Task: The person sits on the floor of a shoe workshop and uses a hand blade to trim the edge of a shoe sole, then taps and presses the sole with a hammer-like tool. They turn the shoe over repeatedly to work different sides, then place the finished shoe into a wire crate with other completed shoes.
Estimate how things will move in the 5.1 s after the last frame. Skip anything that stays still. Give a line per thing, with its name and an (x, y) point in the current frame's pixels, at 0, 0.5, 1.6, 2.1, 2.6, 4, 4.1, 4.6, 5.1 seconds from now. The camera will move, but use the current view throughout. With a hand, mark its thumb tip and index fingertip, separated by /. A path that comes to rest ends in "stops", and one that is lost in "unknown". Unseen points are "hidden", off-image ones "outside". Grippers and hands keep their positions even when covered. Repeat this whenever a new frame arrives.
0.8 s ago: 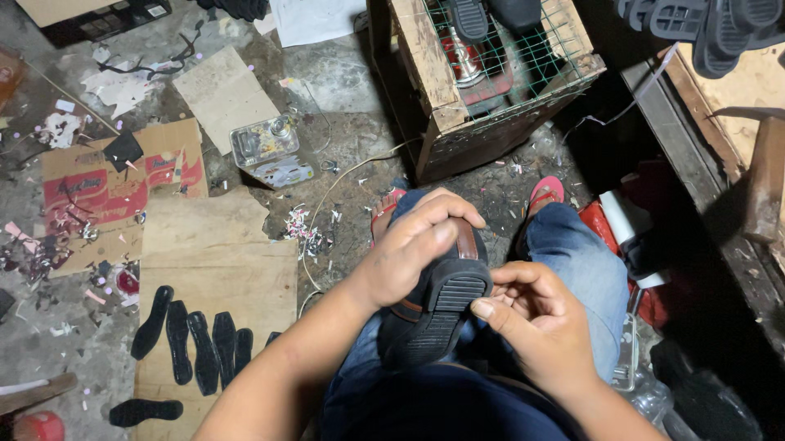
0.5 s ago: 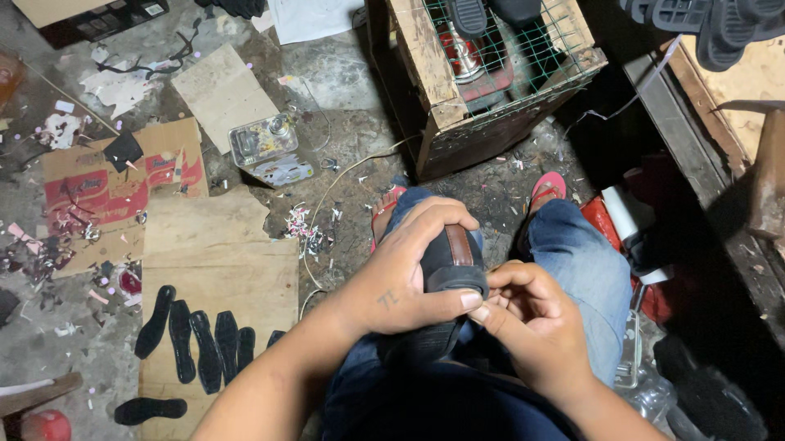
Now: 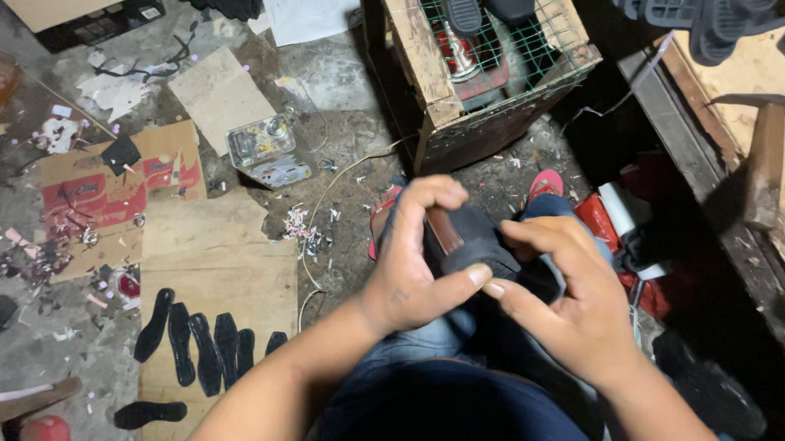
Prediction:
black shoe with brown stripe: (493, 272) (499, 278) (499, 276) (509, 268) (512, 267) (510, 262) (521, 265) (531, 272) (534, 273)
left hand: (475, 273)/(447, 208) (454, 301)/(456, 250) (453, 278)/(449, 244) (452, 259)/(453, 235) (455, 257)/(457, 234) (475, 266)/(467, 234) (473, 265)/(470, 235) (529, 279)/(513, 238) (528, 276)/(515, 249)
right hand: (494, 297)/(507, 240) (470, 306)/(476, 267) (463, 287)/(497, 250) (527, 286)/(546, 256) (521, 273)/(534, 263) (523, 275)/(541, 242) (545, 282)/(561, 252) (548, 286)/(560, 275) (547, 285)/(562, 270)

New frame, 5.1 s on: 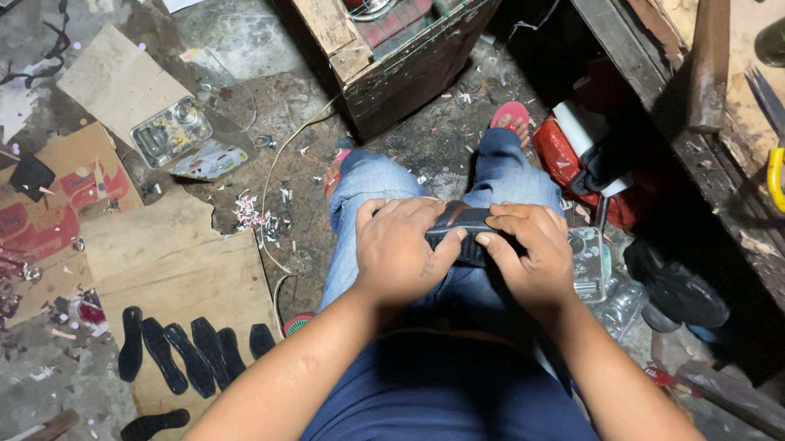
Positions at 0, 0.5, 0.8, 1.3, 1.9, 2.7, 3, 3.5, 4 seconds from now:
black shoe with brown stripe: (466, 230) (468, 235) (469, 238) (465, 248) (444, 243) (437, 255) stops
left hand: (457, 237)/(442, 209) (457, 242)/(442, 215) (462, 255)/(452, 217) (467, 279)/(466, 225) (454, 270)/(450, 221) (489, 289)/(487, 233) (483, 286)/(478, 234) (481, 287)/(469, 230) (377, 231)/(368, 189)
right hand: (483, 240)/(496, 221) (496, 246)/(514, 228) (497, 250)/(529, 223) (510, 272)/(530, 238) (494, 252)/(512, 238) (499, 269)/(544, 231) (507, 274)/(529, 250) (506, 276)/(565, 230) (501, 298)/(501, 233)

